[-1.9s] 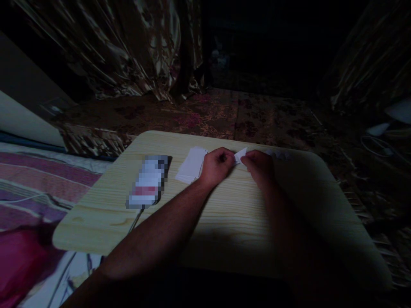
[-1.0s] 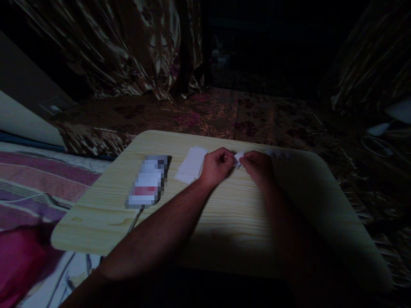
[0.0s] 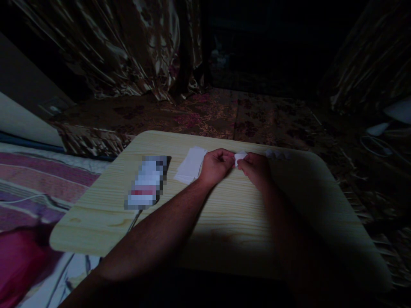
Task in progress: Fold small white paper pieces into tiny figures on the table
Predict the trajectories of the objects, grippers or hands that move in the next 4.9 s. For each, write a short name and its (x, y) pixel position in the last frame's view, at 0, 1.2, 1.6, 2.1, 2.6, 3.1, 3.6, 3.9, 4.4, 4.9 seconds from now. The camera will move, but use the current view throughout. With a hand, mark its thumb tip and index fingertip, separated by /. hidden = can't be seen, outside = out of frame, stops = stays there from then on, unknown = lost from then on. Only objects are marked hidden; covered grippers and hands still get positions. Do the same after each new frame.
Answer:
right hand: (239, 162)/(241, 167) (241, 155)/(235, 165) (241, 156)/(238, 162) (239, 158)/(236, 156) (237, 158)/(235, 158) (238, 160)/(235, 160) (238, 159)/(234, 158) (239, 158)/(238, 160) stops

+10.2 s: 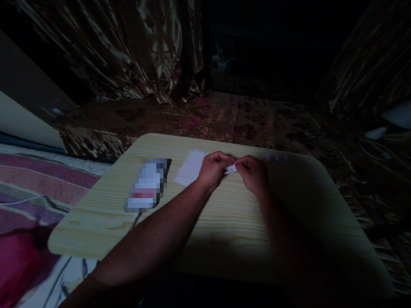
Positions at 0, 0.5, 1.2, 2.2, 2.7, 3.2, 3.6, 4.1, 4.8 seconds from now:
left hand: (235, 160)/(230, 161) (239, 163)/(233, 164) (240, 162)/(233, 165) (238, 160)/(233, 157) (238, 162)/(234, 157) (241, 168)/(236, 160) (239, 163)/(234, 157) stops

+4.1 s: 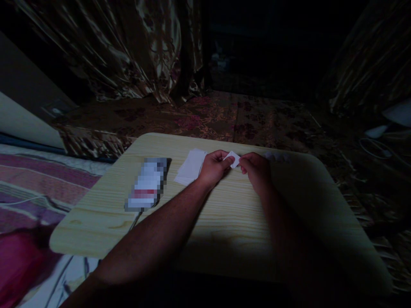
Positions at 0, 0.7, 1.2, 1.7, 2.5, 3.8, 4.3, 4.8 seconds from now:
left hand: (237, 158)/(232, 161) (239, 160)/(233, 162) (237, 160)/(233, 163) (238, 161)/(232, 164) (237, 162)/(231, 166) (236, 158)/(231, 162) (232, 157)/(230, 160) (228, 155)/(227, 157)

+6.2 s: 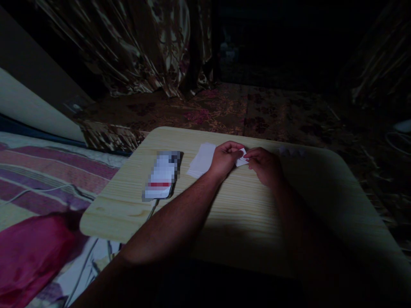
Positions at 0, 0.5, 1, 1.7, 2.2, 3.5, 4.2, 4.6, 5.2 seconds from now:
small folded white paper piece: (242, 157) (243, 160) (245, 160) (245, 162) (245, 161) (248, 162) stops
left hand: (245, 153)/(243, 148) (246, 156)/(245, 150) (248, 159)/(247, 151) (247, 163)/(247, 151) (247, 163)/(247, 152) (249, 164)/(246, 155) stops
right hand: (247, 159)/(244, 157) (248, 157)/(248, 158) (249, 155)/(249, 157) (249, 156)/(250, 157) (250, 156)/(250, 157) stops

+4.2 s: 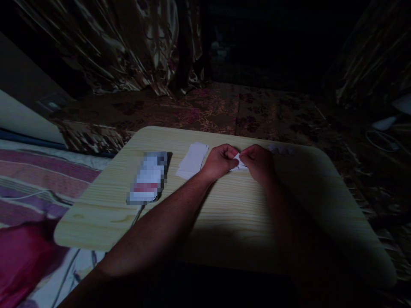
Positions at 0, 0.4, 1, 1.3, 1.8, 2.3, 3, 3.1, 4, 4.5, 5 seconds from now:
left hand: (240, 164)/(237, 156) (240, 164)/(237, 156) (241, 161)/(237, 157) (238, 157)/(236, 158) (236, 157)/(236, 159) (235, 151)/(234, 154) stops
right hand: (241, 155)/(243, 155) (241, 155)/(243, 154) (241, 156)/(243, 155) (239, 158)/(240, 158) (238, 158)/(240, 157) (237, 159)/(239, 160) stops

